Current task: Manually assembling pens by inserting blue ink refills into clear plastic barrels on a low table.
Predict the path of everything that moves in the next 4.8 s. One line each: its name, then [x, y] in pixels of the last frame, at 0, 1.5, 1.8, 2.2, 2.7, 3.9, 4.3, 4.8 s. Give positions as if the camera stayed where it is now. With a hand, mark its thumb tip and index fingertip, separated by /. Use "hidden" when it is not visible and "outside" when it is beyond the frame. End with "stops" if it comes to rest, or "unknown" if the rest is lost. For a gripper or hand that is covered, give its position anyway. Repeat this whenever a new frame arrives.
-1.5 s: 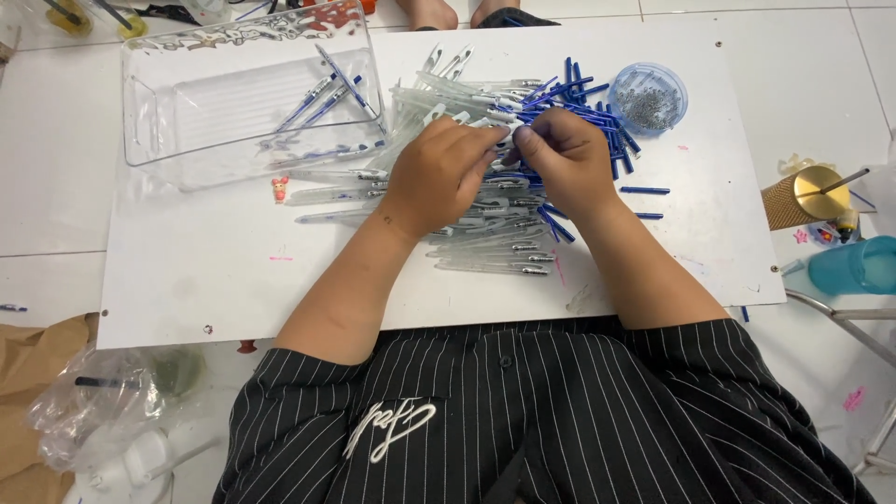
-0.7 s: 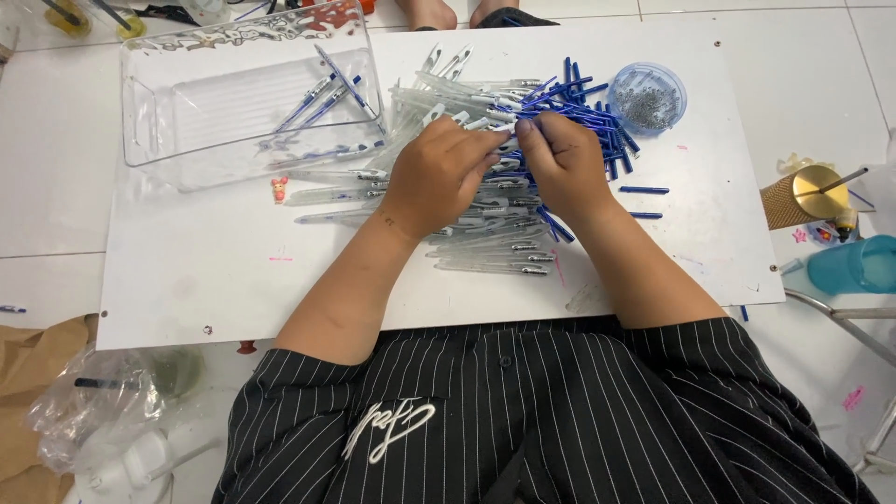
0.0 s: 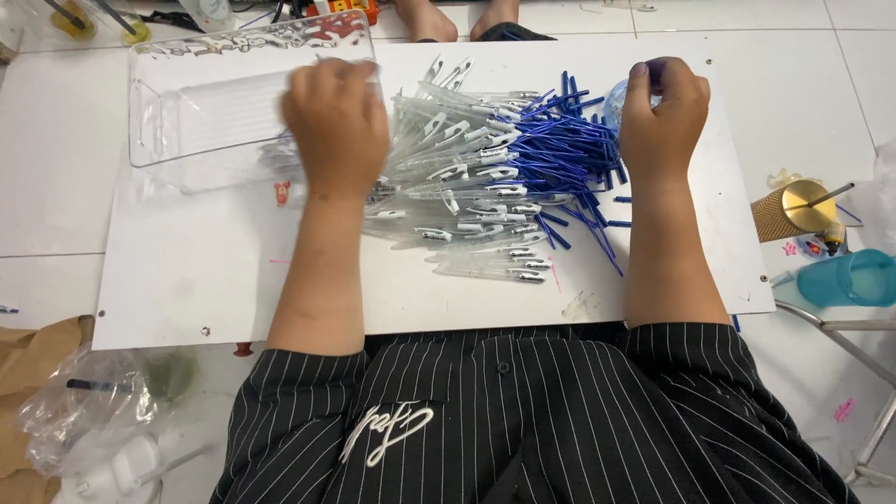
blue ink refill: hidden hidden hidden hidden hidden [546, 115] [523, 140] [509, 155]
left hand: [371, 91]/[373, 68] [470, 152]/[462, 143] [484, 157]/[493, 137] [489, 152]/[496, 144] [490, 160]/[489, 146] [488, 155]/[496, 135] [497, 159]/[506, 146] [494, 161]/[496, 151]
right hand: [641, 70]/[635, 71] [663, 83]/[662, 80] [543, 126]/[547, 116] [511, 148]/[511, 143] [501, 158]/[502, 151] [551, 133]/[561, 109] [530, 146]/[525, 139] [526, 161]/[513, 154]

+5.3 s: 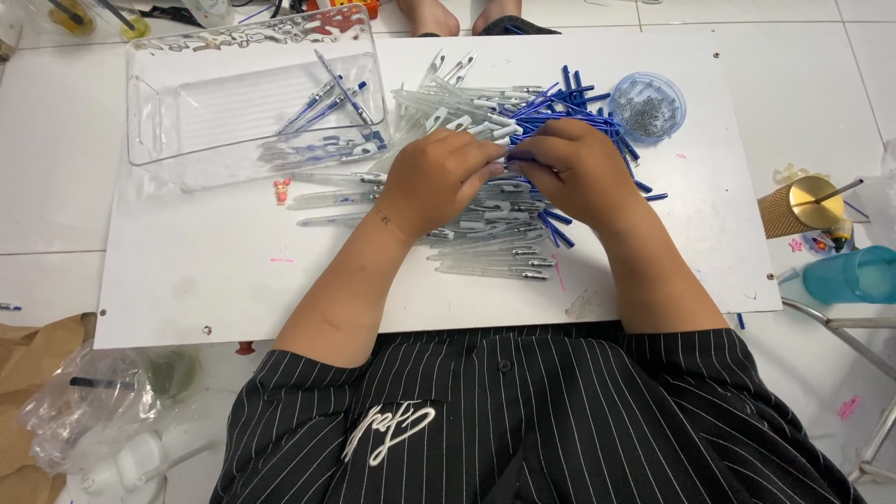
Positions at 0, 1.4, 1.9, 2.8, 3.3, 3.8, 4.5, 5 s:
clear pen barrel with white clip: [498, 160] hidden [441, 99] [486, 126] [497, 128] [501, 129] [496, 160] [500, 134]
blue pen plunger: hidden hidden hidden [582, 92] [523, 129] [524, 123] hidden hidden
left hand: [499, 164]/[502, 154] [500, 183]/[497, 173] [443, 104]/[440, 86] [482, 133]/[479, 115] [479, 131]/[494, 110] [491, 144]/[498, 130] [497, 164]/[500, 154] [499, 155]/[496, 142]
right hand: [519, 163]/[511, 153] [517, 177]/[492, 152] [665, 68]/[671, 41] [595, 96]/[590, 92] [530, 134]/[523, 119] [535, 126]/[525, 118] [507, 154]/[512, 172] [523, 141]/[520, 137]

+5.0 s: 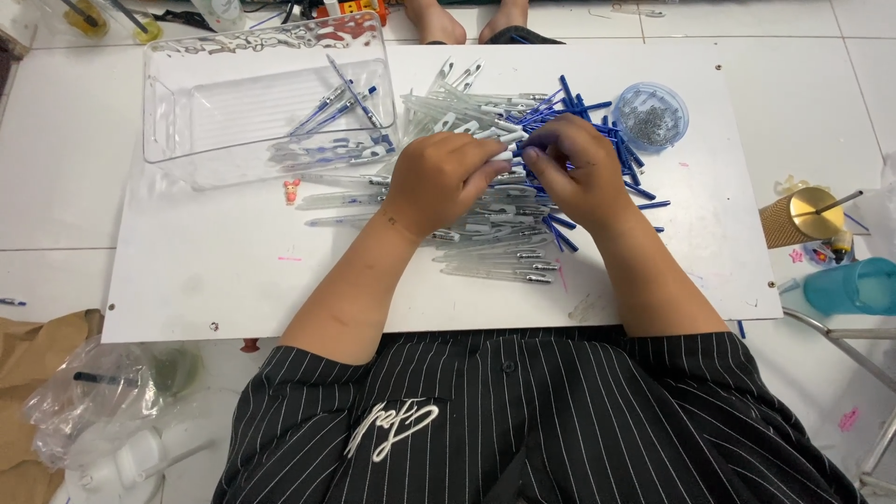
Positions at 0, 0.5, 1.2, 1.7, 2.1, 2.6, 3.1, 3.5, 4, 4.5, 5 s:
clear pen barrel with white clip: [507, 141] [506, 163] hidden hidden hidden hidden hidden hidden hidden hidden hidden
clear pen barrel with white clip: hidden hidden hidden hidden hidden hidden [494, 146] [509, 136] [514, 140] [478, 118] [483, 122]
left hand: [506, 162]/[503, 149] [506, 169]/[505, 158] [452, 130]/[464, 109] [321, 114]/[325, 111] [487, 182]/[485, 169] [484, 177]/[477, 179] [485, 158]/[484, 148] [486, 149]/[504, 124] [495, 151]/[509, 131] [466, 133]/[470, 101] [470, 142]/[473, 116]
right hand: [529, 148]/[526, 144] [522, 144]/[525, 173] [587, 103]/[579, 118] [628, 91]/[635, 84] [662, 115]/[671, 122] [660, 135]/[664, 128] [653, 134]/[660, 130] [643, 93]/[649, 86] [556, 131]/[554, 117] [680, 106]/[678, 99] [661, 120]/[654, 110]

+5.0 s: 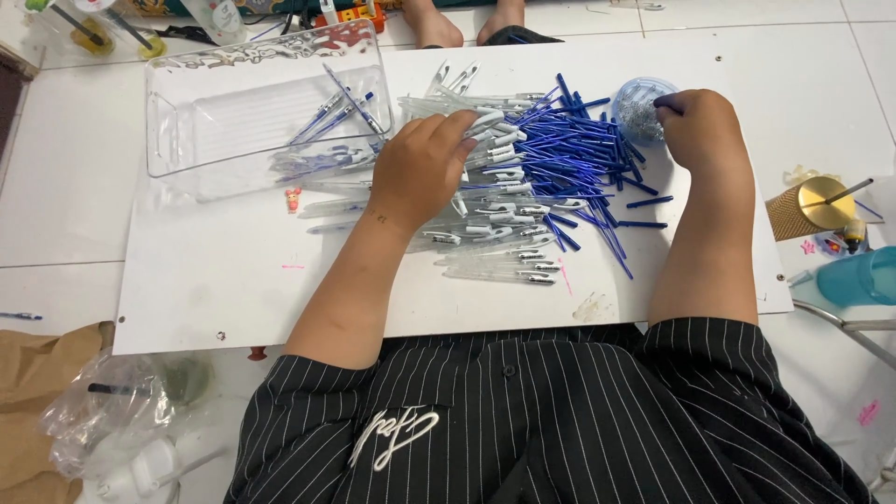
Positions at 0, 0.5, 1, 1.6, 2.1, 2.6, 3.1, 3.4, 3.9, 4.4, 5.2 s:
clear pen barrel with white clip: [482, 123] [486, 125] [495, 128] [506, 140] [507, 142] [469, 107] [493, 125] [497, 130] [498, 133] [507, 140] [459, 109]
blue ink refill: hidden hidden hidden hidden hidden [535, 149] [558, 110] [558, 111] [559, 111] [533, 134] hidden
left hand: [469, 143]/[471, 118] [473, 144]/[480, 117] [481, 148]/[489, 114] [488, 152]/[501, 127] [489, 153]/[499, 133] [461, 127]/[459, 96] [465, 152]/[500, 112] [459, 154]/[504, 115] [455, 160]/[502, 119] [467, 157]/[514, 133] [453, 126]/[463, 91]
right hand: [665, 114]/[657, 104] [670, 123]/[670, 114] [613, 96]/[604, 85] [550, 134]/[542, 123] [526, 139]/[514, 128] [546, 159]/[541, 148] [588, 124]/[575, 108] [586, 122]/[573, 109] [587, 121]/[574, 112] [552, 135]/[543, 129] [592, 114]/[587, 106]

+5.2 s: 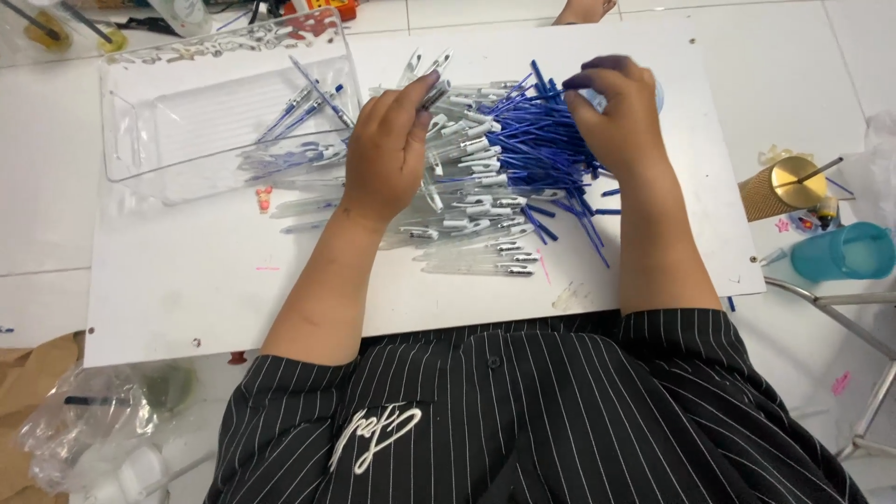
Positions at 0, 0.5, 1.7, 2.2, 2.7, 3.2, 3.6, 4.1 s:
clear pen barrel with white clip: [433, 95] [434, 97] [455, 108] [470, 119] [474, 126] [484, 126] [493, 138] [485, 136]
blue pen plunger: hidden [565, 92] [534, 98] [504, 118] [510, 119] [498, 123] hidden hidden
left hand: [427, 114]/[435, 77] [428, 115]/[438, 80] [447, 127]/[463, 93] [458, 134]/[478, 102] [460, 141]/[481, 113] [462, 145]/[487, 123] [478, 151]/[497, 137] [468, 150]/[480, 129]
right hand: [570, 98]/[566, 89] [577, 103]/[572, 96] [544, 106]/[542, 95] [516, 121]/[509, 113] [526, 119]/[520, 115] [510, 127]/[500, 120] [523, 116]/[495, 100] [515, 132]/[502, 163]

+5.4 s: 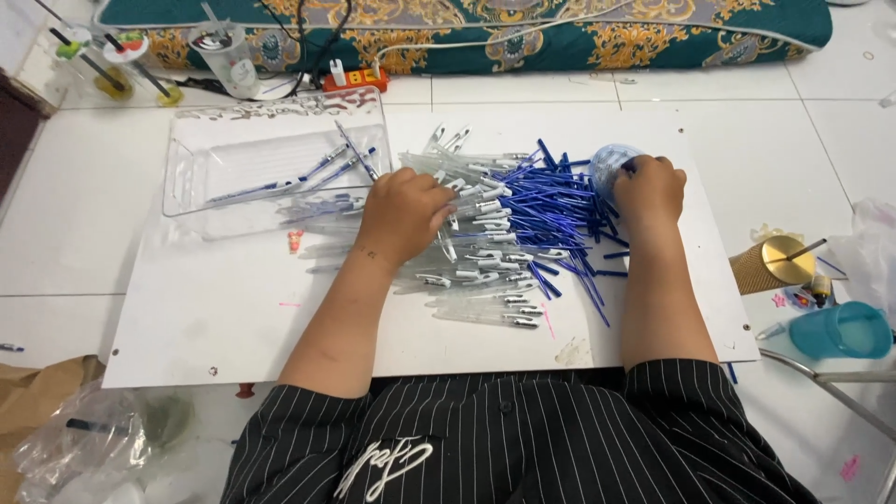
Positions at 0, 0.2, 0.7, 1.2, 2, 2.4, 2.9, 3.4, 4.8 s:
blue ink refill: hidden hidden hidden hidden hidden hidden hidden [530, 200] [555, 175]
left hand: [448, 208]/[450, 196] [452, 207]/[451, 200] [461, 216]/[459, 207] [456, 210]/[461, 203] [469, 205]/[474, 194] [473, 213]/[480, 203] [467, 213]/[474, 201] [461, 209]/[467, 195] [458, 204]/[466, 192]
right hand: [623, 173]/[631, 170] [628, 171]/[633, 169] [634, 166]/[639, 155] [624, 169]/[627, 162] [561, 164]/[572, 157] [539, 182]/[546, 177] [522, 195]/[528, 180] [532, 212]/[528, 191] [598, 167]/[596, 163]

